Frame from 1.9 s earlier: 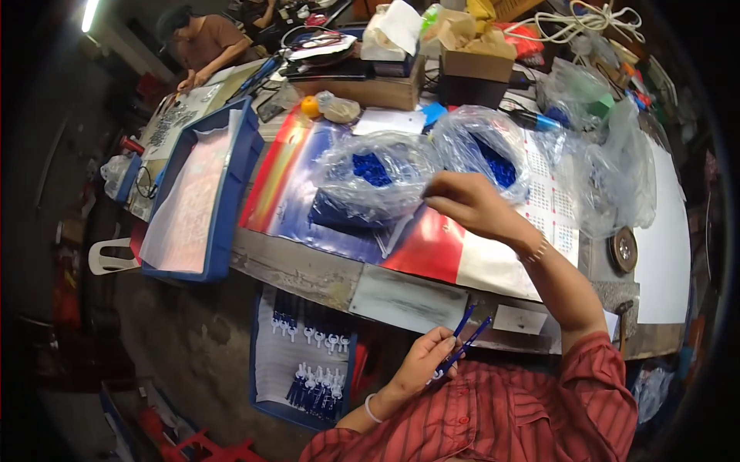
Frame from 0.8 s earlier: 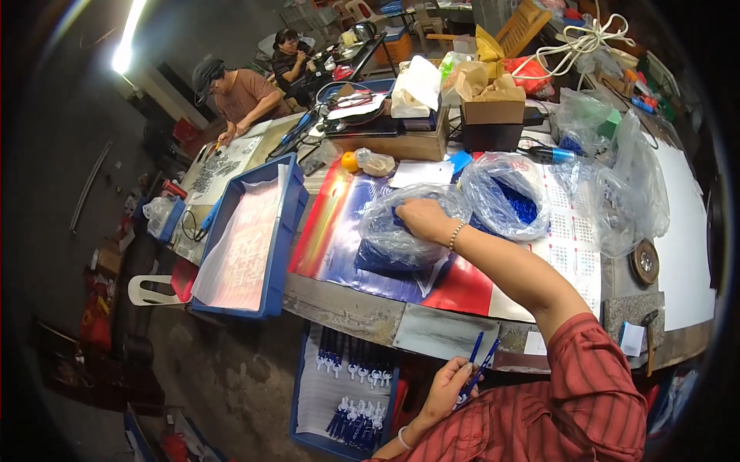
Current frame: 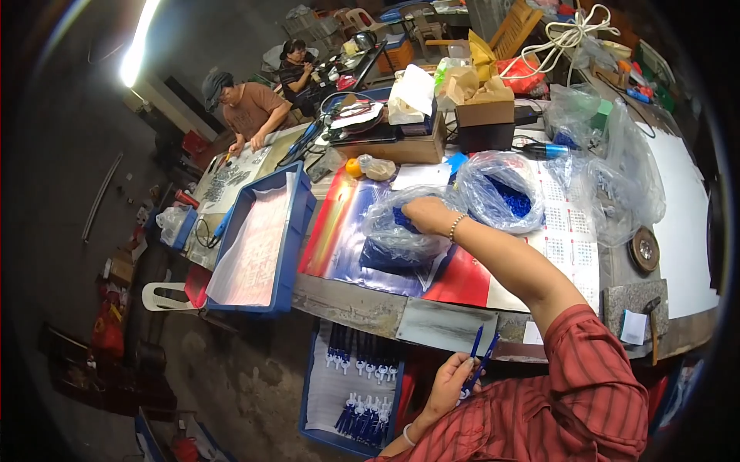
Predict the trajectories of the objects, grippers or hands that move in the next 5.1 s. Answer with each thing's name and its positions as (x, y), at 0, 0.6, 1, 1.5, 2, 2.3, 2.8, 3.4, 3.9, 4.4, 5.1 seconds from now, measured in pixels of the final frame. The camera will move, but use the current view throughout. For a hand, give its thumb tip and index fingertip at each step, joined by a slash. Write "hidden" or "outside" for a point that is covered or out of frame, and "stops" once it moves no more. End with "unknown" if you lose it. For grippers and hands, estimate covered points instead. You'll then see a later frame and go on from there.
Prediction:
blue drawing compass with white head: (480, 360) (484, 361) (503, 346) (515, 350) (514, 359) (518, 352) (535, 353) (534, 354) (526, 349) (528, 350) (523, 355)
small blue plastic piece: hidden (474, 250) (532, 295) (529, 341) hidden hidden hidden hidden hidden hidden hidden
right hand: (415, 218)/(413, 217) (475, 259)/(471, 252) (538, 280)/(533, 278) (536, 342)/(538, 333) (527, 361)/(529, 353) (526, 354)/(529, 325) (554, 355)/(556, 339) (531, 339)/(538, 349) (524, 343)/(525, 351) (523, 343)/(526, 352) (518, 351)/(518, 357)

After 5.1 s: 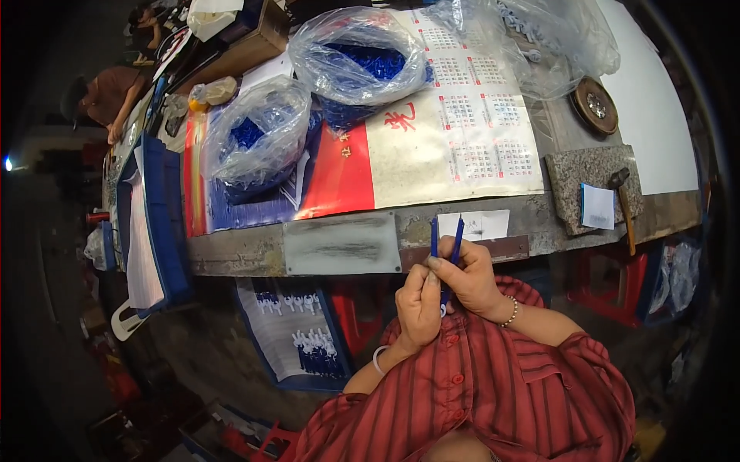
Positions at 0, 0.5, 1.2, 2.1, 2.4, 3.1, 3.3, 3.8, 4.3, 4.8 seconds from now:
blue drawing compass with white head: (444, 263) (443, 262) (430, 252) (380, 254) (393, 251) (419, 251) (418, 249) (416, 248) (415, 254) (415, 257)
small blue plastic piece: hidden hidden hidden hidden (409, 107) (458, 211) (453, 230) (427, 236) hidden hidden
left hand: (432, 274)/(438, 284) (434, 275)/(439, 282) (416, 267)/(428, 272) (385, 261)/(384, 250) (400, 258)/(399, 245) (424, 258)/(422, 242) (415, 256)/(421, 244) (400, 254)/(419, 240) (423, 265)/(418, 251) (420, 267)/(413, 253)
right hand: (433, 262)/(436, 269) (431, 245)/(437, 258) (416, 228)/(418, 246) (386, 58)/(388, 50) (414, 115)/(410, 103) (458, 211)/(454, 203) (454, 219)/(452, 215) (430, 236)/(432, 234) (439, 245)/(439, 210) (595, 377)/(567, 369)

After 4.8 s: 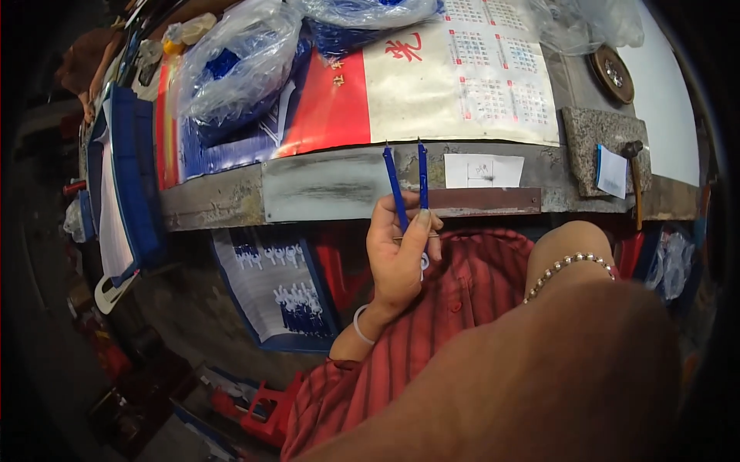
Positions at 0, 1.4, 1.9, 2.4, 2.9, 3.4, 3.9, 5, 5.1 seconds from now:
left hand: (420, 216)/(411, 200) (413, 224)/(407, 208) (416, 226)/(407, 209) (418, 224)/(410, 207) (418, 222)/(410, 205) (419, 216)/(410, 200) (423, 211)/(416, 194) (435, 214)/(425, 197) (436, 214)/(427, 197)
right hand: (638, 353)/(619, 343) (534, 417)/(505, 401) (478, 401)/(448, 379) (519, 413)/(501, 393) (493, 395)/(482, 375) (468, 375)/(460, 354) (452, 193)/(451, 169) (428, 188)/(426, 185) (429, 187)/(428, 184)

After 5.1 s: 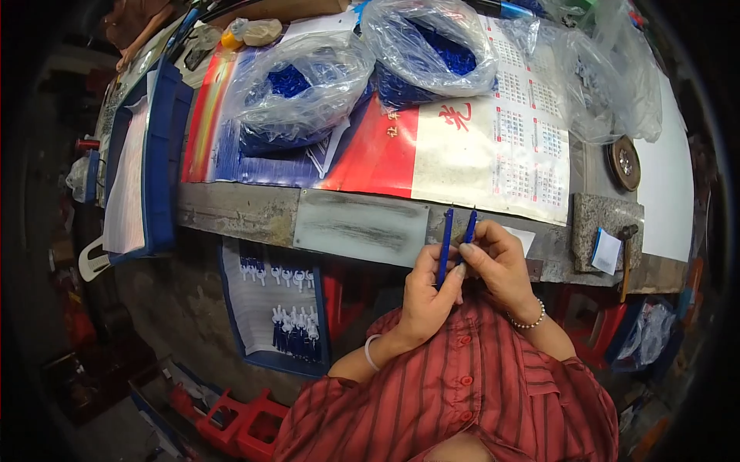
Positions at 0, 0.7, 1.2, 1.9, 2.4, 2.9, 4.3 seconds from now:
blue drawing compass with white head: (453, 256) (450, 258) (446, 257) (443, 257) (440, 263) (440, 265) (364, 251)
left hand: (461, 269)/(455, 253) (452, 265)/(445, 250) (452, 268)/(446, 252) (447, 264)/(440, 247) (418, 245)/(450, 268) (418, 249)/(445, 279) (373, 252)/(375, 246)
right hand: (463, 246)/(461, 243) (468, 241)/(473, 245) (468, 243)/(473, 243) (460, 252)/(467, 244) (472, 248)/(476, 239) (454, 257)/(457, 249) (306, 86)/(302, 87)

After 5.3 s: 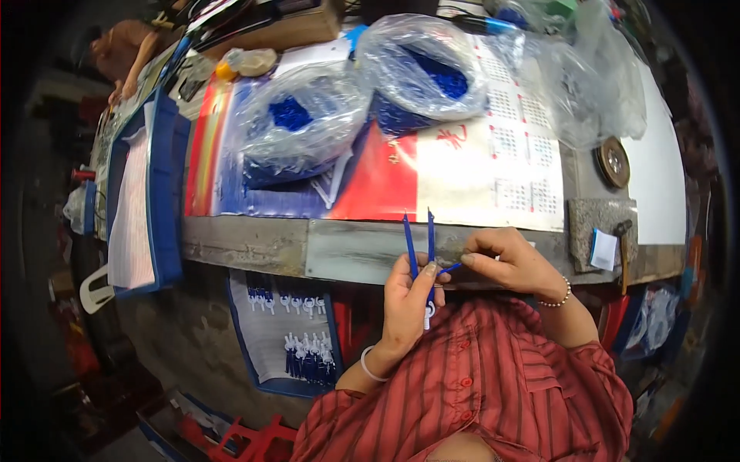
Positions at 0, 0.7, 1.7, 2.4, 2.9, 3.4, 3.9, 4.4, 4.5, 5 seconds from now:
blue drawing compass with white head: (423, 266) (455, 267) (395, 272) (420, 260) (426, 273) (448, 264) (457, 271) (458, 272) (456, 272) (463, 273)
small blue plastic piece: (451, 268) (482, 278) hidden hidden hidden hidden hidden hidden hidden hidden
small blue plastic piece: hidden hidden hidden hidden hidden (503, 203) (502, 229) (490, 245) (489, 245) (477, 283)
left hand: (432, 266)/(433, 262) (464, 274)/(463, 267) (406, 272)/(406, 268) (429, 261)/(429, 258) (435, 274)/(435, 272) (457, 271)/(456, 264) (466, 275)/(465, 269) (469, 279)/(467, 270) (466, 280)/(465, 269) (475, 287)/(472, 275)
right hand: (469, 262)/(471, 258) (499, 277)/(500, 268) (341, 94)/(338, 83) (424, 63)/(437, 65) (454, 52)/(451, 59) (499, 210)/(499, 204) (498, 240)/(493, 224) (490, 260)/(488, 234) (489, 265)/(486, 238) (498, 283)/(492, 278)

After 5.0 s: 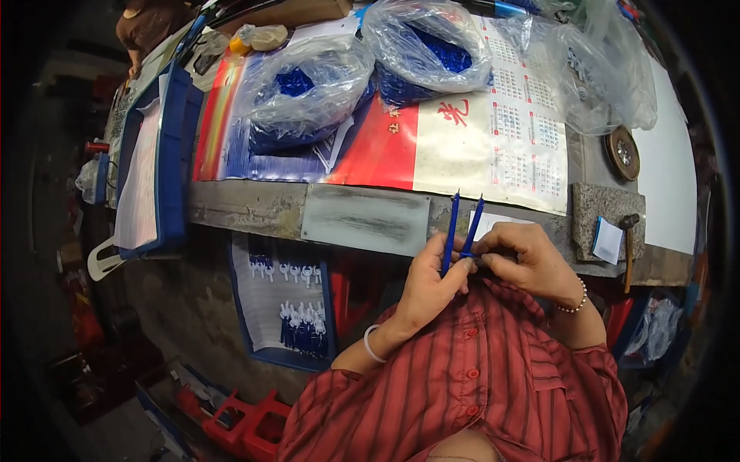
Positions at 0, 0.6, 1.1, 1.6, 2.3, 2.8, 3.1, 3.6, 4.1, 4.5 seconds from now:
blue drawing compass with white head: (457, 245) (461, 250) (481, 221) (471, 215) (473, 213) (457, 254) (468, 257) (475, 257) (468, 251) (477, 259)
left hand: (468, 260)/(466, 248) (473, 267)/(470, 250) (480, 247)/(478, 236) (463, 251)/(456, 248) (462, 248)/(461, 241) (462, 272)/(465, 270) (473, 275)/(477, 268) (480, 274)/(479, 274) (457, 254)/(467, 262) (467, 264)/(472, 273)
right hand: (491, 256)/(485, 251) (495, 263)/(484, 251) (508, 209)/(504, 179) (500, 189)/(496, 163) (499, 196)/(497, 180) (466, 257)/(469, 260) (477, 249)/(480, 255) (498, 230)/(496, 239) (474, 262)/(472, 255) (481, 265)/(481, 266)

